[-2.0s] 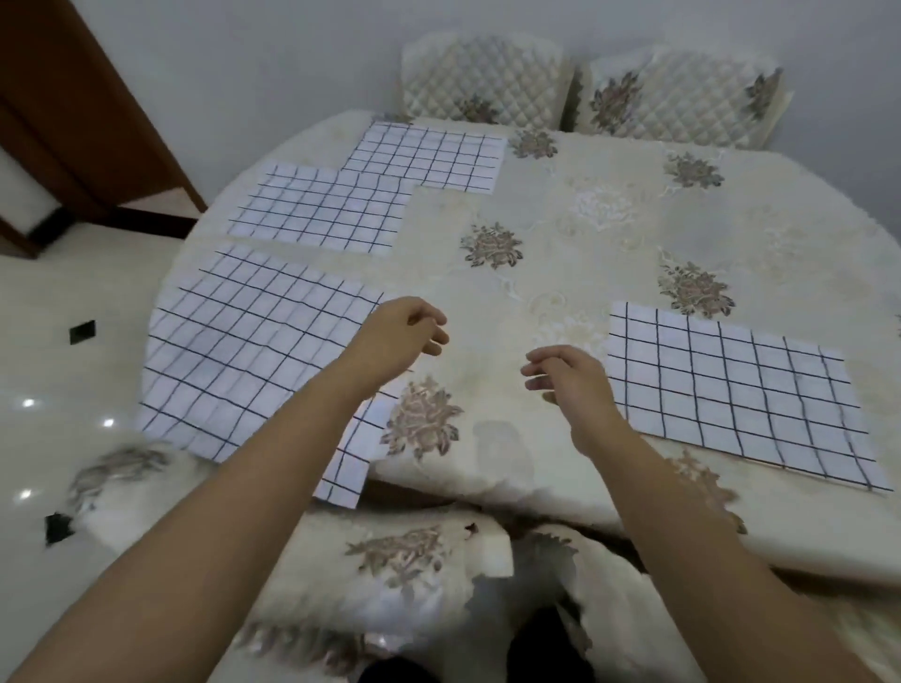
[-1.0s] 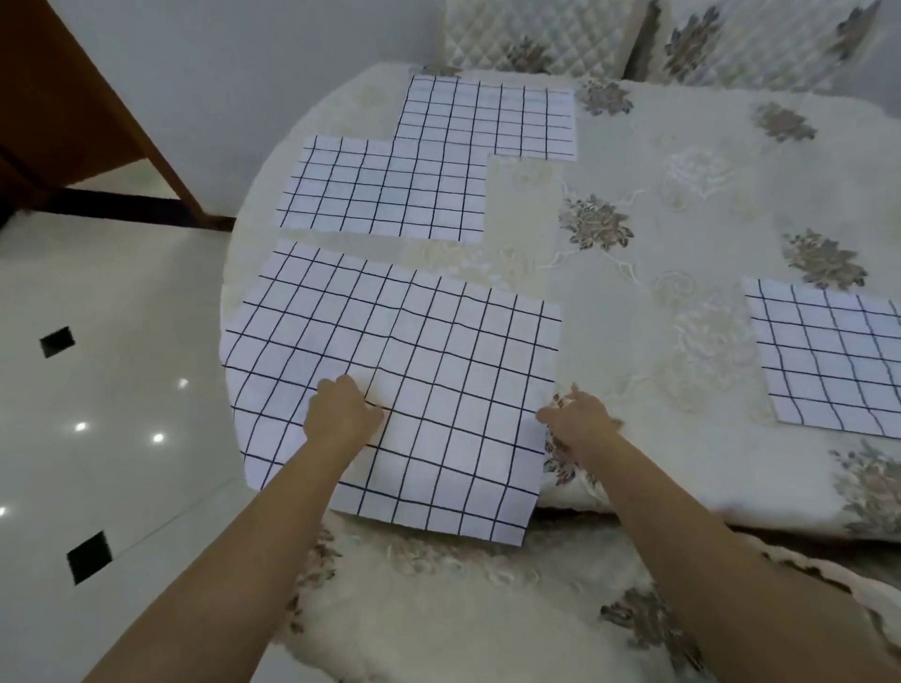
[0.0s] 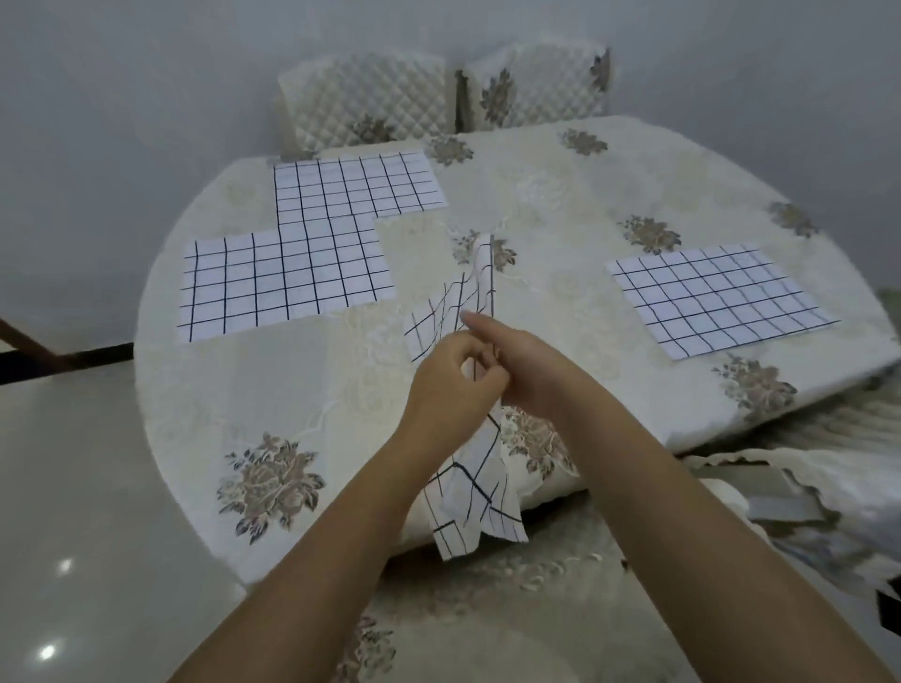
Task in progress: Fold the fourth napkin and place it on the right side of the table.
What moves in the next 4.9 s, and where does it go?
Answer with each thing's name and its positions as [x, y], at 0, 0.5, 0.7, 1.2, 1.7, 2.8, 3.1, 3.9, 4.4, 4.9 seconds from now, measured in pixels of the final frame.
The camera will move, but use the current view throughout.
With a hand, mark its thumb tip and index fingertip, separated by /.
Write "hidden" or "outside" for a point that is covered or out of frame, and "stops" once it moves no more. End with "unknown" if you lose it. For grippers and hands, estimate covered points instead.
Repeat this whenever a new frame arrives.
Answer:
white grid-pattern napkin: [465, 408] [491, 312] [515, 356] [529, 381] [546, 384] outside outside outside outside outside
left hand: [496, 362]/[495, 371] [421, 331]/[428, 321] [400, 385]/[389, 375] [457, 461]/[456, 470] [505, 443]/[471, 387] outside outside outside outside outside
right hand: [457, 320]/[456, 355] [539, 311]/[527, 307] [560, 383]/[552, 381] [544, 441]/[544, 435] [582, 404]/[588, 404] outside outside outside outside outside

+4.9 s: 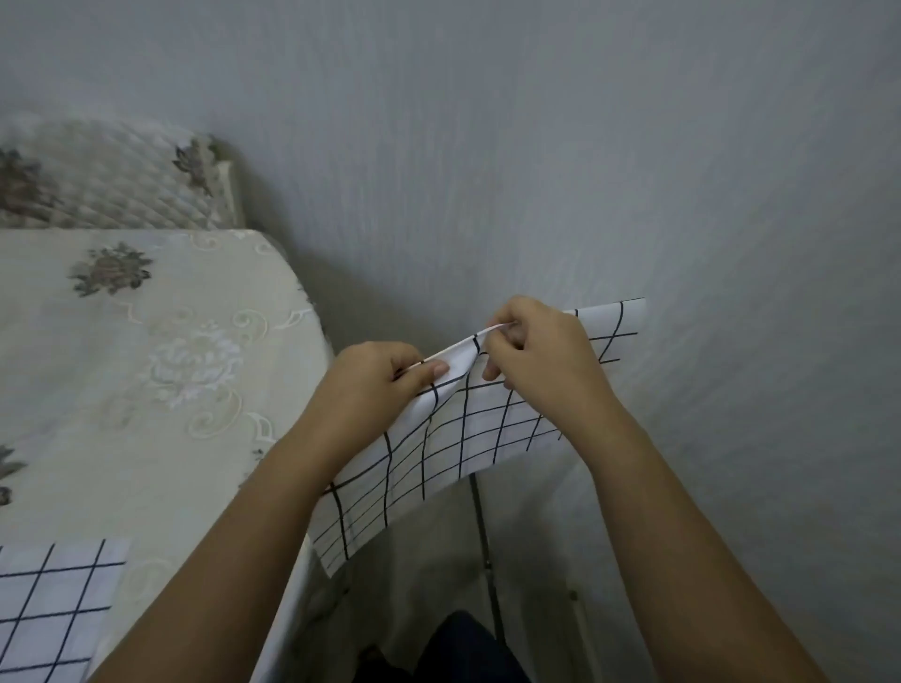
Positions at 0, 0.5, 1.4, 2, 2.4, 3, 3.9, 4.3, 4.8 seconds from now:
white grid-pattern napkin: [465, 423] [347, 251] [137, 285] [82, 282] [89, 286] stops
left hand: [442, 351]/[406, 388] [308, 233]/[292, 260] [134, 345]/[140, 347] [104, 348]/[113, 345] [100, 359]/[108, 365] [139, 366]/[98, 374] [169, 355]/[141, 379] stops
right hand: [491, 327]/[481, 331] [324, 193]/[320, 202] [75, 340]/[72, 341] [66, 303]/[24, 306] [131, 265]/[138, 257] [126, 259]/[125, 250] [125, 363]/[98, 379] [42, 364]/outside outside

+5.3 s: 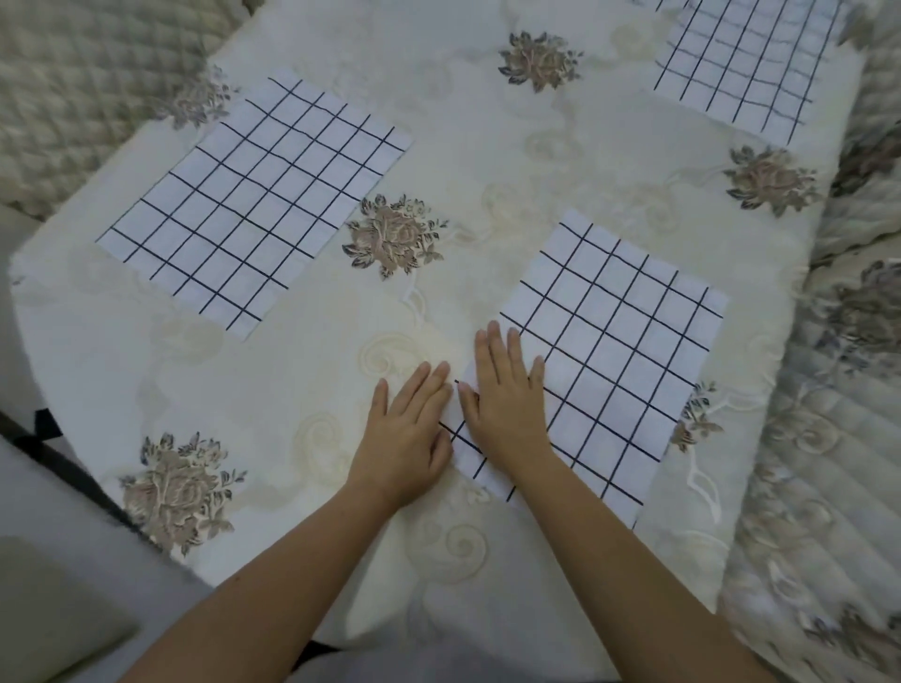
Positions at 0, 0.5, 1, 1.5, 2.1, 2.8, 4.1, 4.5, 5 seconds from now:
white grid-pattern napkin: [588, 366] [588, 366] [588, 366] [574, 370] [555, 359] [521, 331] [528, 336] stops
left hand: [441, 429]/[446, 389] [447, 432]/[448, 382] [454, 390]/[447, 376] [442, 392]/[433, 389] [434, 375]/[441, 381] [405, 340]/[397, 344] [423, 380]/[433, 321] stops
right hand: [466, 380]/[484, 344] [582, 434]/[604, 403] [640, 463]/[666, 438] [620, 483]/[639, 501] [612, 458]/[623, 462] [578, 412]/[591, 439] [587, 415]/[607, 444] stops

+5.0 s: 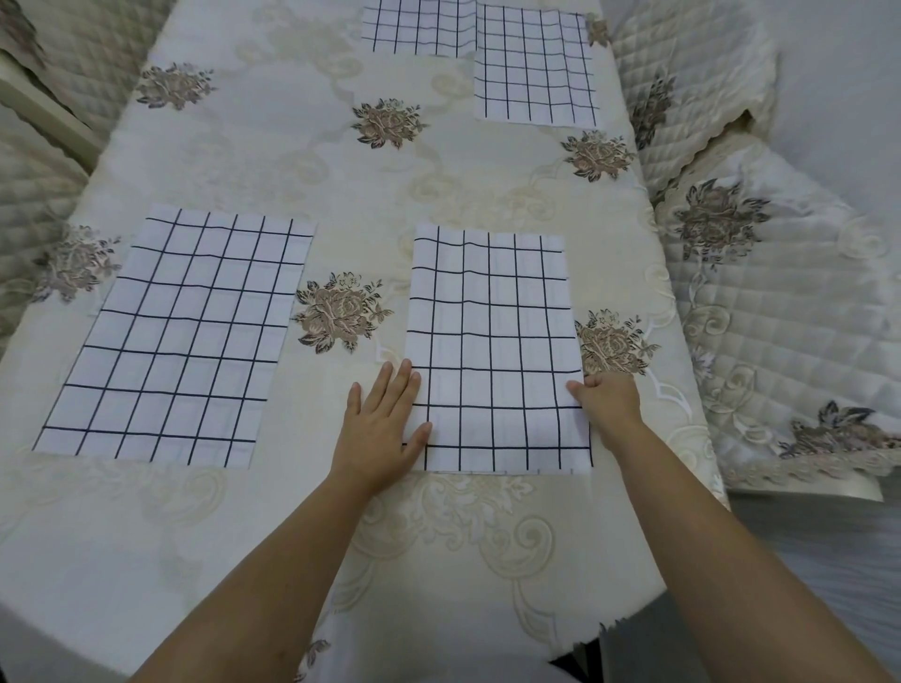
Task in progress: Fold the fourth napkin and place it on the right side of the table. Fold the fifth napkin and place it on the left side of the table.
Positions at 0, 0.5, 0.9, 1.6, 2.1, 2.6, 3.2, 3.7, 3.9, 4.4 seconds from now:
left hand: [427, 420]/[412, 368] [428, 423]/[414, 370] [411, 416]/[414, 379] [414, 414]/[411, 372] [412, 416]/[409, 371] [406, 411]/[401, 376] [252, 471]/[241, 402] [244, 457]/[240, 385] [245, 458]/[243, 387] [182, 448]/[206, 371]
right hand: [571, 384]/[595, 395] [486, 409]/[494, 373] [423, 399]/[421, 375] [412, 280]/[407, 242] [402, 278]/[405, 240] [394, 365]/[411, 328] [318, 456]/[342, 418] [242, 423]/[230, 443] [238, 415]/[236, 431] [236, 422]/[235, 425]

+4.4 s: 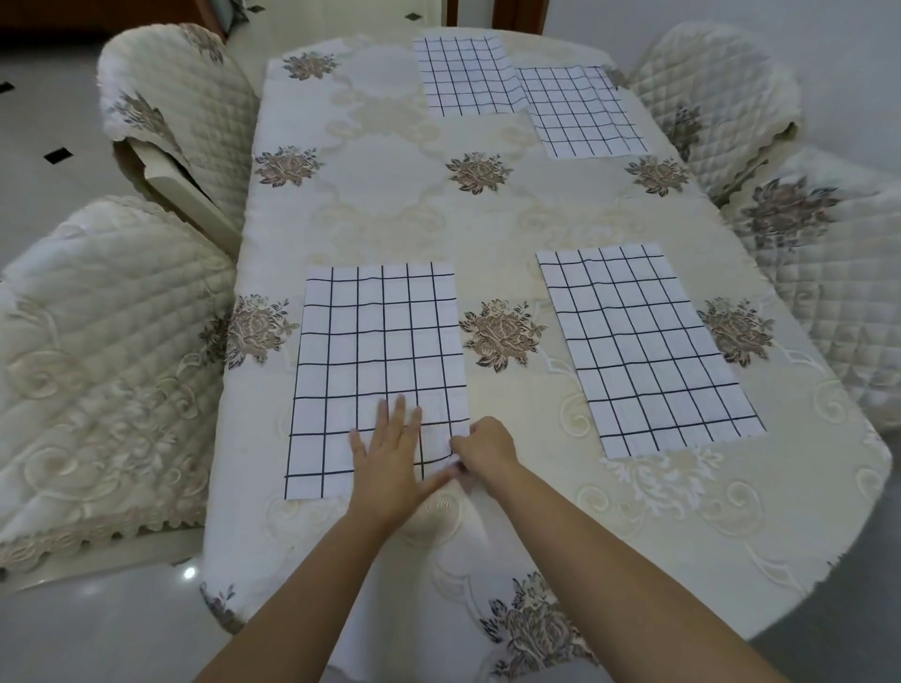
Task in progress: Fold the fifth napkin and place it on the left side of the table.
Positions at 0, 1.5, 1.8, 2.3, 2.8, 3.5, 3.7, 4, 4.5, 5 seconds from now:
white grid-pattern napkin: [380, 373] [351, 352] [401, 387] [403, 387] [401, 381] [401, 378] [402, 377] stops
left hand: [457, 463]/[411, 403] [446, 399]/[421, 350] [450, 496]/[411, 417] [447, 504]/[392, 416] [474, 494]/[436, 411] [466, 499]/[437, 414] [471, 502]/[437, 414] [458, 483]/[436, 412] [456, 475]/[433, 408] [495, 411]/[482, 373]
right hand: [453, 443]/[462, 444] [427, 349]/[412, 334] [473, 402]/[461, 394] [488, 422]/[495, 424] [486, 415]/[491, 418] [478, 416]/[498, 425] [488, 434]/[497, 437] [485, 429]/[498, 435] [501, 442]/[517, 461] [590, 404]/[594, 387]

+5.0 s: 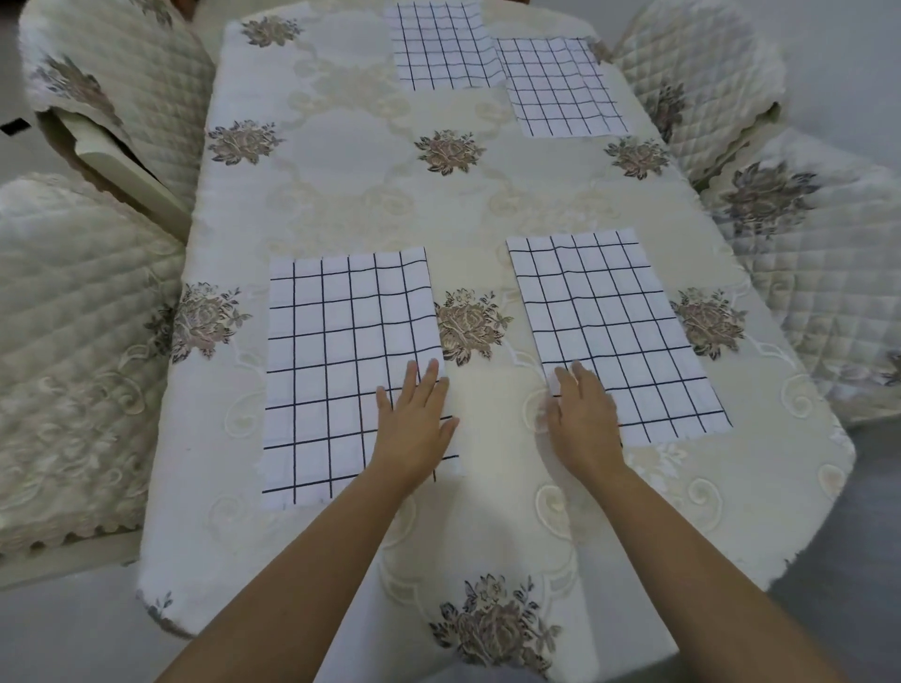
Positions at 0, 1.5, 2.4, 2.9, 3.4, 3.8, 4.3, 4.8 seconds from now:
left hand: [453, 408]/[442, 368] [435, 366]/[433, 364] [420, 400]/[406, 373] [356, 388]/[338, 365] [379, 333]/[368, 304] [351, 293]/[340, 274] [299, 311]/[280, 292] [380, 424]/[368, 394]
right hand: [553, 400]/[559, 381] [546, 399]/[544, 378] [434, 415]/[421, 385] [446, 376]/[444, 345] [394, 329]/[392, 306] [397, 293]/[400, 270] [423, 281]/[428, 248] [409, 425]/[411, 385]

